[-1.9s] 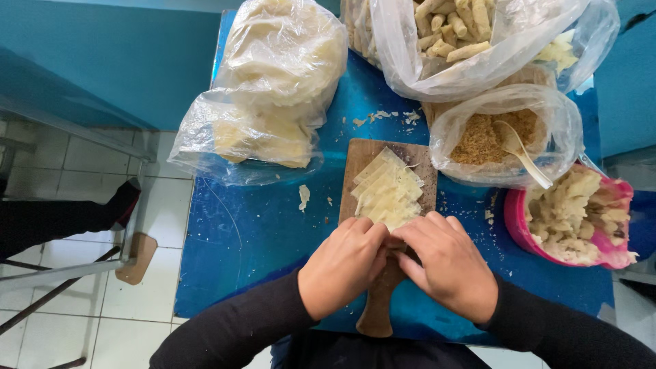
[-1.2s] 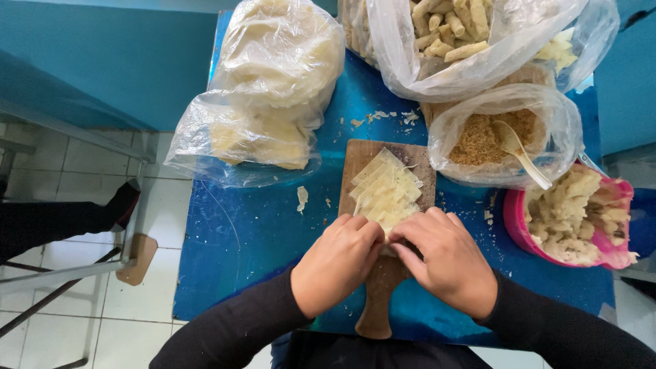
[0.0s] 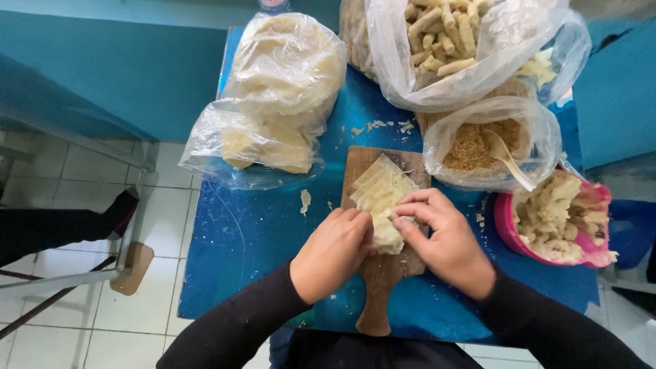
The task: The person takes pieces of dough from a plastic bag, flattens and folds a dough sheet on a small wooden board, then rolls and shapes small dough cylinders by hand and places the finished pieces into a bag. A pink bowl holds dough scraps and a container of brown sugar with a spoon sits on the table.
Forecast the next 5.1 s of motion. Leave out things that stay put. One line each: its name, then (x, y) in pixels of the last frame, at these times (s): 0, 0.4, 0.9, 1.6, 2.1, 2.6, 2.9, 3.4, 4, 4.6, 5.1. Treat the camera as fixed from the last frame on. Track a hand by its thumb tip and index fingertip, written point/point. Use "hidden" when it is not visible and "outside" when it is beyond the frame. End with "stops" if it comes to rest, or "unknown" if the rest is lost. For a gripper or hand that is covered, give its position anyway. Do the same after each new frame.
white plastic spoon: (506, 158) (506, 158) (506, 158) (523, 142) (520, 144) (432, 216) (413, 234) (481, 183) (507, 152) stops
small filled dough wrapper: (390, 219) (403, 224) (427, 139) hidden hidden hidden hidden hidden hidden hidden hidden
left hand: (368, 249)/(364, 241) (393, 249)/(388, 231) (432, 155)/(432, 148) (382, 215)/(370, 210) (369, 242)/(356, 236) (368, 245)/(356, 240) (367, 242)/(360, 240) (374, 240)/(368, 226) (391, 225)/(403, 205) (386, 228)/(399, 204) (385, 234)/(388, 225)
right hand: (397, 225)/(395, 213) (428, 231)/(412, 228) (510, 208)/(549, 165) (546, 136)/(539, 132) (572, 136)/(556, 134) (470, 212)/(454, 209) (444, 263)/(428, 243) (515, 213)/(516, 212) (417, 226)/(422, 218) (412, 230)/(407, 223) (421, 226)/(405, 208)

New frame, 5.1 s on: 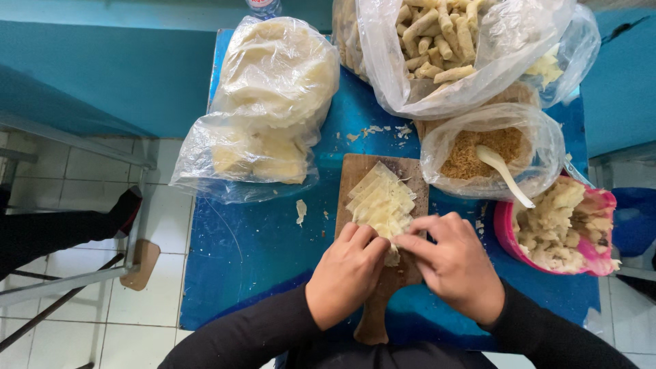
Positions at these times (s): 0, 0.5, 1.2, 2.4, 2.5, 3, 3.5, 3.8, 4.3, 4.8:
left hand: (381, 260)/(384, 251) (386, 278)/(382, 253) (380, 250)/(381, 245) (380, 244)/(377, 244) (380, 243)/(378, 245) (379, 243)/(377, 242) (382, 250)/(379, 246) (374, 248)/(379, 241) stops
right hand: (417, 252)/(400, 235) (400, 255)/(395, 243) (400, 248)/(399, 242) (399, 262)/(393, 248) (398, 262)/(389, 245) (406, 265)/(403, 251) (393, 244)/(401, 242) (396, 245)/(394, 234) stops

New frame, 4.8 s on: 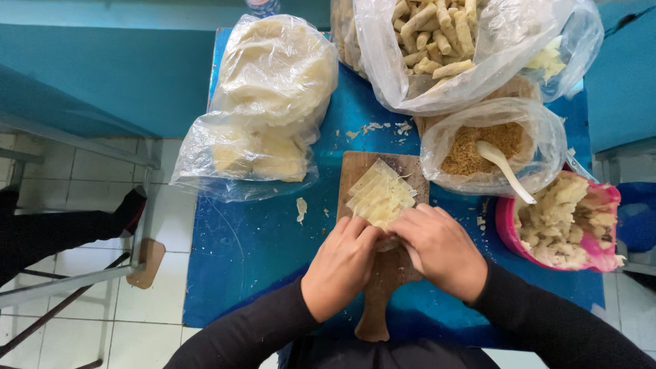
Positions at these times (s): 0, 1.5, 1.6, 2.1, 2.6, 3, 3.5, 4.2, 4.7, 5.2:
white plastic spoon: (504, 168) (504, 168) (504, 168) (504, 168) (504, 168) (504, 168) (509, 169) (523, 142) (489, 181) (409, 227)
small filled dough wrapper: (385, 236) (379, 226) (377, 223) (376, 215) (413, 242) (434, 252) (447, 79) (427, 76) stops
left hand: (372, 252)/(382, 239) (369, 237)/(371, 231) (369, 235)/(370, 229) (368, 242)/(364, 220) (408, 255)/(412, 240) (436, 265)/(437, 250) (434, 87)/(445, 56) (382, 225)/(370, 215) (364, 239)/(353, 232) (363, 241)/(353, 230)
right hand: (397, 242)/(393, 234) (391, 234)/(382, 221) (397, 234)/(382, 217) (390, 221)/(383, 202) (427, 259)/(424, 229) (448, 276)/(453, 248) (517, 203)/(521, 172) (543, 136)/(533, 134) (533, 175)/(513, 174) (431, 248)/(419, 234)

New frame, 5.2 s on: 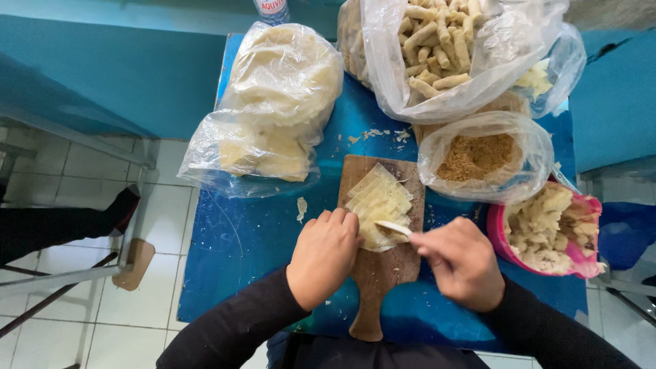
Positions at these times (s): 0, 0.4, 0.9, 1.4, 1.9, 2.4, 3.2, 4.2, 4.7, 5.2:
white plastic spoon: (404, 231) (437, 226) (495, 171) stops
left hand: (359, 242)/(350, 232) (364, 238)/(358, 234) (377, 244)/(384, 222) (375, 241)/(383, 219) (372, 253)/(381, 238) (372, 252)/(381, 240) (373, 244)/(380, 230) (373, 245)/(378, 235) (375, 252)/(376, 241) (375, 241)/(372, 237)
right hand: (424, 250)/(413, 236) (468, 255)/(453, 250) (426, 230)/(435, 220) (402, 246)/(404, 232) (416, 240)/(395, 224) (412, 238)/(400, 222) (400, 248)/(390, 233) (404, 251)/(393, 234) (403, 248)/(395, 234) (391, 241)/(399, 234)

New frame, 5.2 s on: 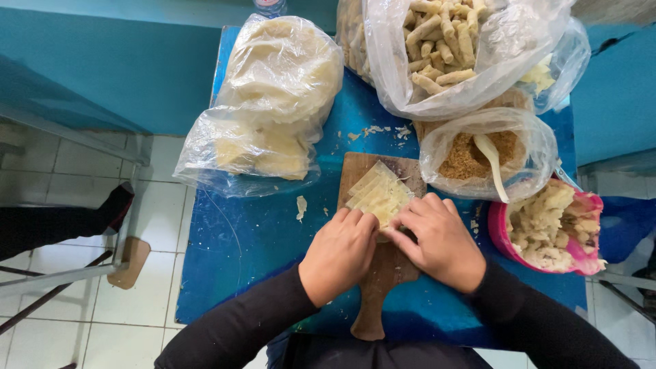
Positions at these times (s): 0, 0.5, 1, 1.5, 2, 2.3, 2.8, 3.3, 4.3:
white plastic spoon: (495, 165) (495, 165) (495, 165) (495, 165) (495, 165) (495, 165) (495, 165) (495, 165) (517, 146)
small filled dough wrapper: (382, 230) (385, 225) (379, 223) (381, 222) (380, 217) (379, 214) (371, 211) (400, 235) (449, 67)
left hand: (373, 237)/(371, 233) (365, 238)/(374, 229) (366, 231)/(369, 224) (365, 232)/(371, 225) (363, 232)/(371, 221) (360, 228)/(368, 217) (362, 225)/(366, 205) (395, 251)/(400, 240) (385, 218)/(377, 208)
right hand: (390, 236)/(398, 229) (391, 229)/(392, 221) (389, 225)/(390, 223) (389, 228)/(387, 221) (392, 224)/(388, 215) (391, 221)/(385, 211) (391, 225)/(378, 201) (421, 237)/(417, 215) (521, 146)/(519, 143)

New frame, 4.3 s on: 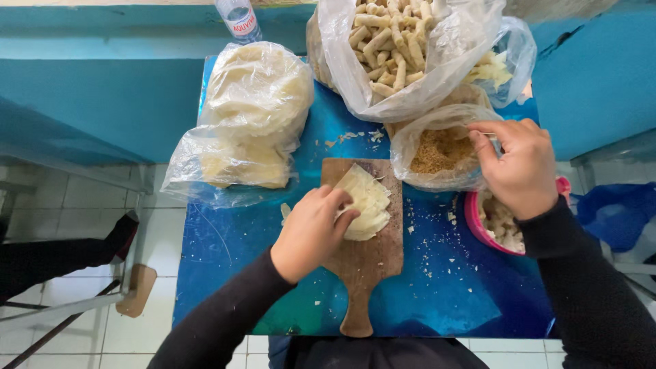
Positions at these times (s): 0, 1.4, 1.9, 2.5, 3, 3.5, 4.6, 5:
white plastic spoon: (478, 136) (440, 186) (378, 232) (455, 161) stops
left hand: (357, 213)/(348, 204) (343, 228)/(339, 218) (339, 224)/(338, 214) (350, 221)/(351, 208) (350, 222)/(357, 201) (349, 230)/(357, 220) (355, 217)/(348, 217) (347, 226)/(352, 217)
right hand: (474, 134)/(473, 131) (463, 178)/(453, 176) (410, 256)/(380, 240) (406, 210)/(406, 196) (380, 223)/(381, 215) (372, 224)/(370, 207) (368, 216)/(373, 213) (373, 222)/(364, 209)

